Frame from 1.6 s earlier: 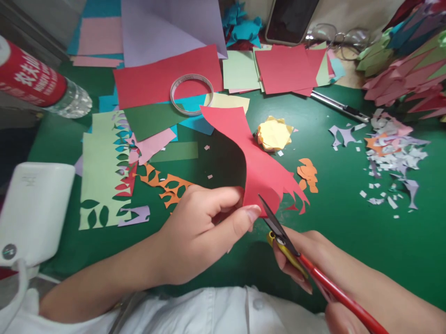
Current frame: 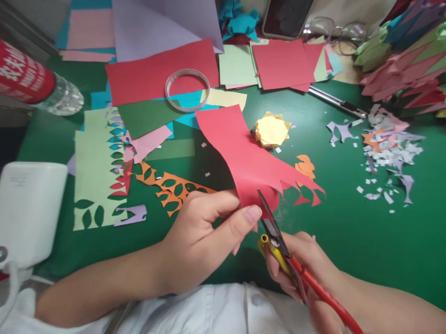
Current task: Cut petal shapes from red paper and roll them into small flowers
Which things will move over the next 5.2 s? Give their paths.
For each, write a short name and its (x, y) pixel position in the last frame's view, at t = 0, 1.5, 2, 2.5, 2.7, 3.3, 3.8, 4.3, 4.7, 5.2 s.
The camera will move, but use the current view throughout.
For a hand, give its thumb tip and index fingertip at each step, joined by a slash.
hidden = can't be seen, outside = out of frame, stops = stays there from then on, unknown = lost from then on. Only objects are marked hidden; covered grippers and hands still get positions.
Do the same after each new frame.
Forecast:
red paper sheet with cut edge: (249, 160) (248, 155) (246, 153) (244, 148) (245, 149) (254, 177) (245, 162) (238, 151) (245, 156) (249, 172)
red and yellow handled scissors: hidden hidden (286, 245) (292, 239) (318, 216) (338, 203) (341, 203) (346, 170) (356, 204) (354, 211)
left hand: (257, 209)/(246, 241) (248, 192)/(217, 226) (247, 194)/(215, 233) (243, 185)/(233, 223) (248, 185)/(237, 221) (271, 216)/(272, 226) (244, 189)/(237, 219) (233, 173)/(231, 197) (242, 185)/(234, 214) (255, 195)/(258, 200)

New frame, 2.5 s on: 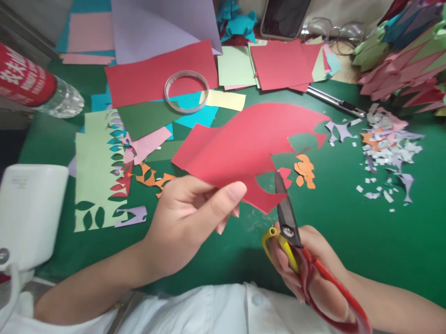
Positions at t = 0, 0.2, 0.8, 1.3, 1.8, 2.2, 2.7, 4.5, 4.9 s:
red paper sheet with cut edge: (242, 148) (243, 150) (253, 177) (244, 163) (236, 152) (244, 156) (248, 172) (233, 164) (228, 163)
red and yellow handled scissors: (291, 238) (317, 216) (337, 202) (340, 202) (344, 170) (354, 203) (353, 210) hidden (284, 237)
left hand: (242, 186)/(232, 223) (247, 185)/(236, 221) (270, 215)/(271, 225) (243, 189)/(237, 219) (231, 173)/(230, 197) (241, 185)/(233, 214) (253, 196)/(257, 200) (259, 204)/(264, 224) (254, 203)/(258, 224)
right hand: (305, 309)/(288, 272) (315, 244)/(292, 247) (285, 218)/(289, 226) (290, 212)/(296, 224) (307, 187)/(300, 182) (297, 224)/(307, 228) (281, 222)/(305, 232) unknown

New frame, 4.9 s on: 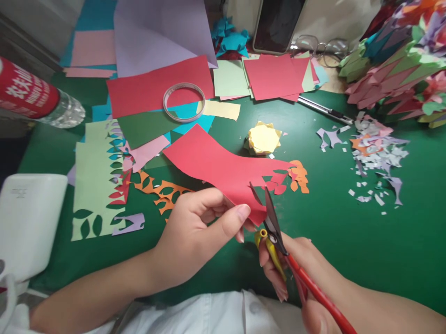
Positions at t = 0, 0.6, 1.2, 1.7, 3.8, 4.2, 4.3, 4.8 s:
red paper sheet with cut edge: (223, 171) (215, 169) (219, 172) (219, 176) hidden (218, 168) (216, 165) (220, 153)
left hand: (248, 209)/(252, 229) (237, 206)/(240, 219) (237, 205)/(236, 221) (242, 212)/(243, 225) unknown
right hand: (285, 294)/(262, 268) outside/(269, 272) outside/(269, 274) outside/(269, 272) outside/(295, 280) outside/(297, 275) (288, 331)/(296, 275) (269, 306)/(296, 272)

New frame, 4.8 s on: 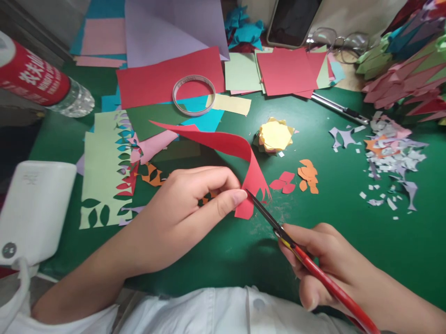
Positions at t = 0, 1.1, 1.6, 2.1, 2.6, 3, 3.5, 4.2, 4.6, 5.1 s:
red paper sheet with cut edge: (233, 147) (228, 121) (230, 130) (231, 129) (234, 122) (240, 124) (241, 122) (240, 120) (239, 120) (227, 160)
red and yellow handled scissors: (285, 238) hidden hidden (280, 245) (283, 245) (287, 243) (287, 240) (285, 240) (281, 242) (272, 260)
left hand: (242, 191)/(225, 216) (243, 186)/(236, 211) (248, 191)/(240, 219) (251, 192)/(242, 218) (257, 212)/(253, 234) (260, 214)/(261, 233) (258, 211)/(261, 231) (259, 205)/(256, 226) (258, 205)/(248, 228) (250, 181)/(247, 195)

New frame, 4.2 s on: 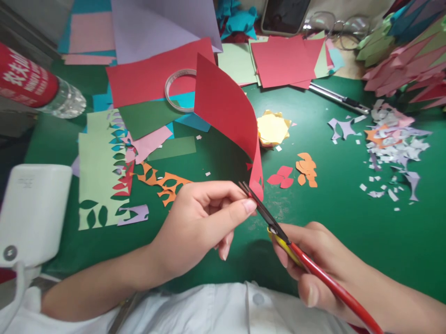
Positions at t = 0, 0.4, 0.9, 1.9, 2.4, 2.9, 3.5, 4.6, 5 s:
red paper sheet with cut edge: (232, 113) (231, 113) (220, 156) (225, 151) (221, 148) (218, 147) (219, 143) (227, 146) (228, 146)
red and yellow handled scissors: (282, 236) (278, 237) (270, 255) (282, 248) (281, 245) (281, 247) (278, 242) (280, 238) (281, 238)
left hand: (254, 201)/(252, 222) (253, 201)/(244, 225) (244, 177)/(241, 191) (223, 167)/(214, 199) (214, 163)/(199, 204) (219, 164)/(199, 211) (222, 160)/(215, 226) (233, 175)/(226, 224) (232, 174)/(224, 221)
right hand: (300, 303)/(297, 275) (294, 299)/(291, 275) outside/(295, 286) outside/(310, 278) outside/(306, 279) (323, 333)/(303, 283) (298, 318)/(299, 274) (301, 318)/(294, 273) (279, 313)/(300, 273)

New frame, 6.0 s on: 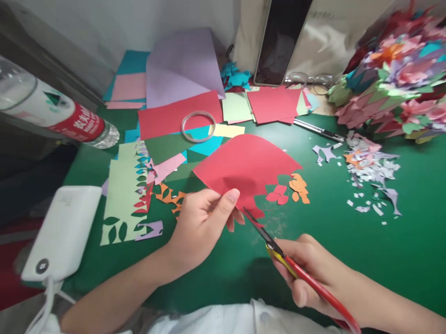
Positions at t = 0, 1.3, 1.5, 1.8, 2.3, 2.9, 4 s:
red paper sheet with cut edge: (245, 169) (252, 194) (253, 191) (250, 192) (236, 188) (232, 181) (262, 216)
red and yellow handled scissors: (277, 250) (313, 220) (312, 219) (311, 221) (346, 197) (342, 181) (340, 262)
left hand: (235, 193)/(240, 225) (266, 223)/(259, 248) (265, 223)/(255, 247) (264, 224)/(254, 250) (248, 217)/(250, 246) (229, 215)/(238, 237) (273, 278)/(276, 246)
right hand: (287, 296)/(297, 281) (276, 232)/(281, 238) (275, 231)/(282, 238) (277, 232)/(280, 239) (304, 204)/(306, 217) (311, 194)/(314, 212) (292, 268)/(291, 281)

